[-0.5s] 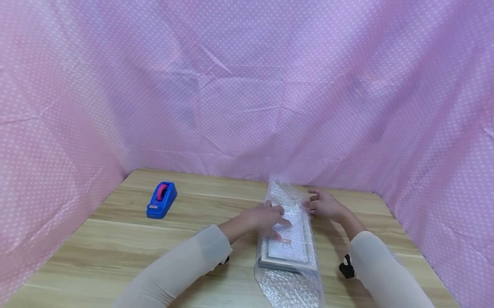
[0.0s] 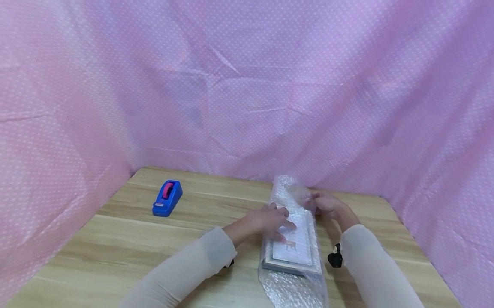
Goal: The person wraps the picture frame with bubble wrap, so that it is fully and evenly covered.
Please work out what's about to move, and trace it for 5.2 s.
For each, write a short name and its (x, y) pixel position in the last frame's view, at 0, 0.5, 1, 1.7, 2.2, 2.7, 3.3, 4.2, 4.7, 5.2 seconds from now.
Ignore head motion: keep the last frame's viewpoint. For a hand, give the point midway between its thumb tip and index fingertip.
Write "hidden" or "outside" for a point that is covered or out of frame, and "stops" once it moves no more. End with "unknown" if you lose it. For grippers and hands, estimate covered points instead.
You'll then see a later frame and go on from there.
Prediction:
left hand: (290, 239) (290, 237) (289, 237) (290, 237) (289, 236) (290, 236) (290, 236) (289, 236) (286, 237) (275, 209)
right hand: (302, 205) (299, 188) (297, 184) (287, 175) (284, 187) (292, 217) (303, 208) (300, 233) (299, 233) (297, 237)

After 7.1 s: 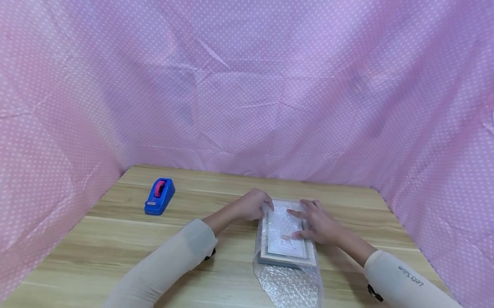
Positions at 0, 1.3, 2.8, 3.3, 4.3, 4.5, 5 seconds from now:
left hand: (264, 214) (266, 238) (277, 235) stops
right hand: (289, 225) (290, 226) (295, 221) (297, 225) (312, 272) (313, 273) (310, 278)

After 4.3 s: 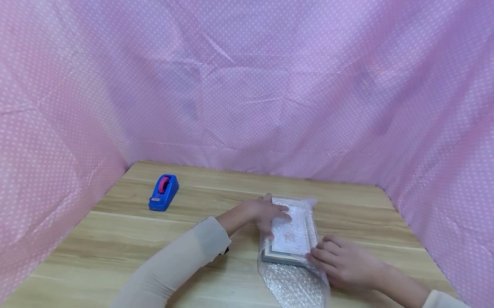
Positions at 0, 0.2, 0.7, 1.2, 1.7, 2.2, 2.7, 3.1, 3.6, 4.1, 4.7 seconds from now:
left hand: (282, 233) (282, 233) (282, 233) (282, 233) (282, 233) (281, 232) (287, 236) (286, 236) (286, 237) (285, 234) (256, 255)
right hand: (313, 268) (314, 269) (311, 274) (307, 266) (307, 253) (305, 245) (304, 245) (303, 243) (297, 224) stops

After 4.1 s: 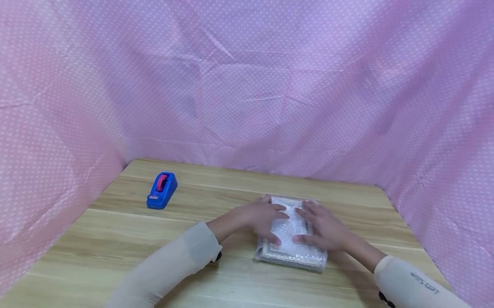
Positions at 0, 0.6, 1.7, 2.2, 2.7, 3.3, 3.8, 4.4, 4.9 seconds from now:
left hand: (285, 234) (256, 255) (261, 257) (268, 247) (274, 234) (274, 237) (278, 243) stops

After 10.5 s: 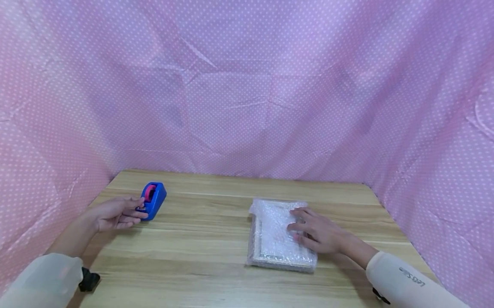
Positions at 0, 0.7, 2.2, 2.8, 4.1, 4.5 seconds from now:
small piece of pink tape: (143, 200) (142, 199) (141, 210) (141, 210) (158, 218) (178, 213)
left hand: (138, 205) (136, 204) (133, 220) (128, 222) (154, 222) (175, 219)

